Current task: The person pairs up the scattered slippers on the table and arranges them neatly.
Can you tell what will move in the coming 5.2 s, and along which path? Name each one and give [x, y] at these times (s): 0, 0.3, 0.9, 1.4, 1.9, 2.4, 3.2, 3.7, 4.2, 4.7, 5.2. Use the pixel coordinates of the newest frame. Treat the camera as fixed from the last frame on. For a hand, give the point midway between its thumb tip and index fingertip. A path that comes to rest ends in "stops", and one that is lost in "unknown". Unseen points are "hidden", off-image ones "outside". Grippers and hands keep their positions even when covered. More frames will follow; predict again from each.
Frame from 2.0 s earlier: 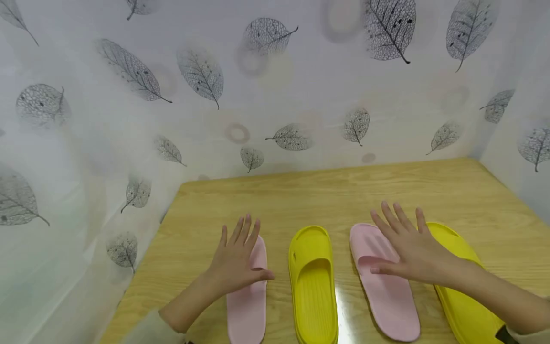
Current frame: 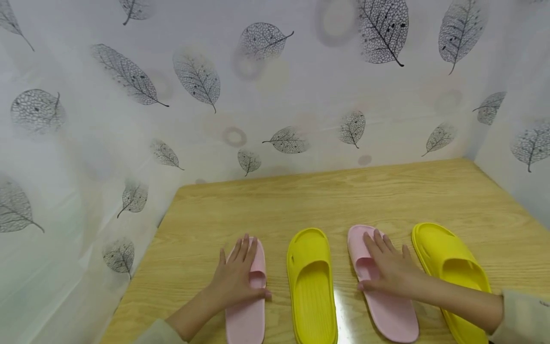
pink slipper: [246, 291] [246, 291] [246, 291] [247, 290] [249, 288] [250, 286] [251, 284] [252, 281] [252, 279] [253, 277] [254, 274]
pink slipper: [382, 282] [382, 282] [382, 282] [381, 281] [380, 280] [379, 278] [376, 274] [375, 271] [373, 269] [371, 266] [370, 265]

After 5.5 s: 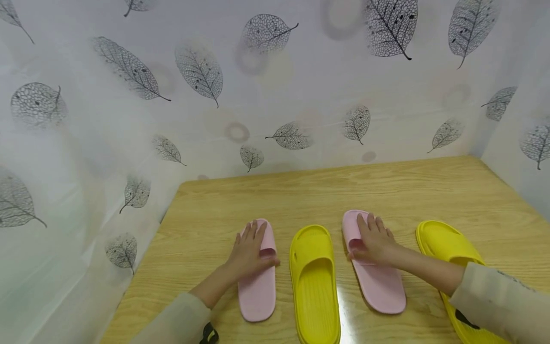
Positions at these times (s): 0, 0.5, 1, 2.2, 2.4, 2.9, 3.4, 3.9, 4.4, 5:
pink slipper: [257, 269] hidden hidden hidden [262, 257] [263, 254] [264, 252] [264, 249] [265, 247] [267, 243]
pink slipper: [373, 261] [372, 259] [370, 256] [367, 250] [366, 248] [364, 246] [363, 243] [362, 241] [360, 239] [359, 237]
right hand: [354, 237] [352, 235] [351, 233] [348, 226] [347, 226] unknown

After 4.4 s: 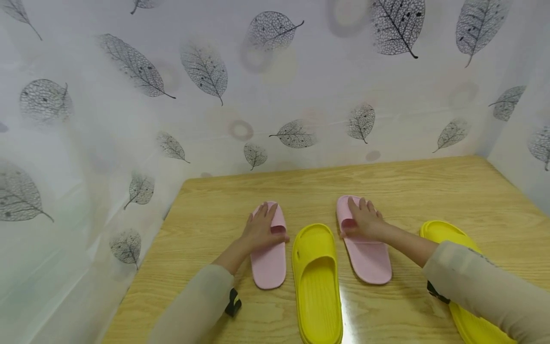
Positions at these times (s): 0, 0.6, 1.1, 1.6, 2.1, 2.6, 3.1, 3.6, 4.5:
pink slipper: [268, 245] [270, 241] [272, 238] [273, 235] [274, 232] [275, 229] [276, 226] stops
pink slipper: [363, 239] [362, 236] [361, 233] [359, 231] [356, 228] [354, 227] [353, 224] stops
right hand: [346, 216] [344, 214] [343, 212] [341, 209] [339, 207] stops

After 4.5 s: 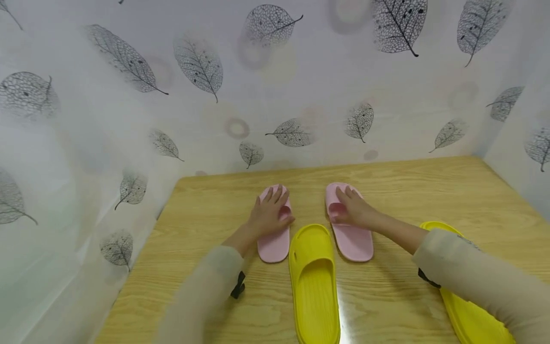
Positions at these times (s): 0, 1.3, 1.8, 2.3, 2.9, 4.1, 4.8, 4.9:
pink slipper: [274, 224] [273, 223] [273, 223] [273, 223] [274, 221] [276, 215] stops
pink slipper: [349, 222] [349, 222] [349, 222] [348, 221] [347, 219] [342, 212] [339, 209] [339, 208]
left hand: [291, 204] [285, 247] [284, 253] [283, 254] [283, 253] [285, 245] [286, 241] [286, 240]
right hand: [336, 205] [348, 245] [350, 254] [349, 254] [348, 250] [345, 242] unknown

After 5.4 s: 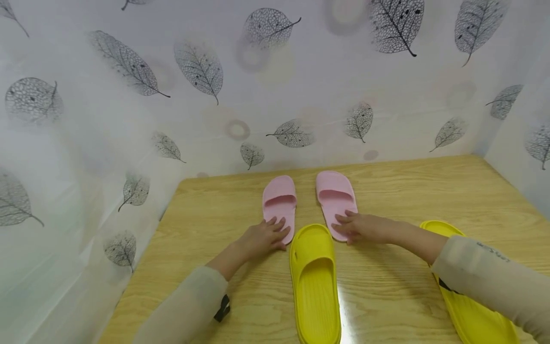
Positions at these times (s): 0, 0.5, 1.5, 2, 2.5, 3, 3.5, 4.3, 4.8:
pink slipper: [279, 210] [280, 207] [282, 204] [283, 201] [284, 200] [285, 199] stops
pink slipper: [338, 205] [336, 203] [331, 200] [329, 198] [326, 196] [324, 195] stops
left hand: [288, 238] [289, 236] [292, 230] [293, 228] [294, 225] unknown
right hand: [340, 235] [338, 232] [334, 227] [331, 224] [331, 221] [327, 219] [325, 218] [324, 220] [327, 215]

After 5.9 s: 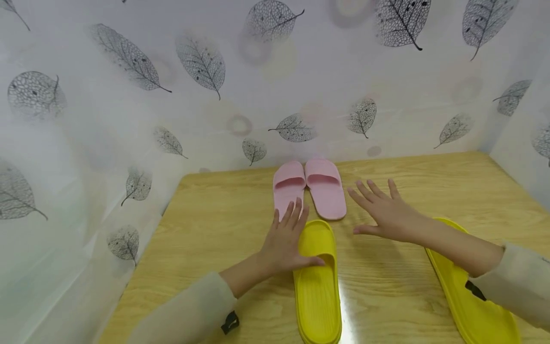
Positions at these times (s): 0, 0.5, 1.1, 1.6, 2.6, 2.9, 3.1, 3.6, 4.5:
left hand: [314, 233] [318, 232] [323, 229] [330, 249] [329, 253] [330, 256] stops
right hand: [352, 211] [375, 204] [401, 221] [421, 231] [449, 253] stops

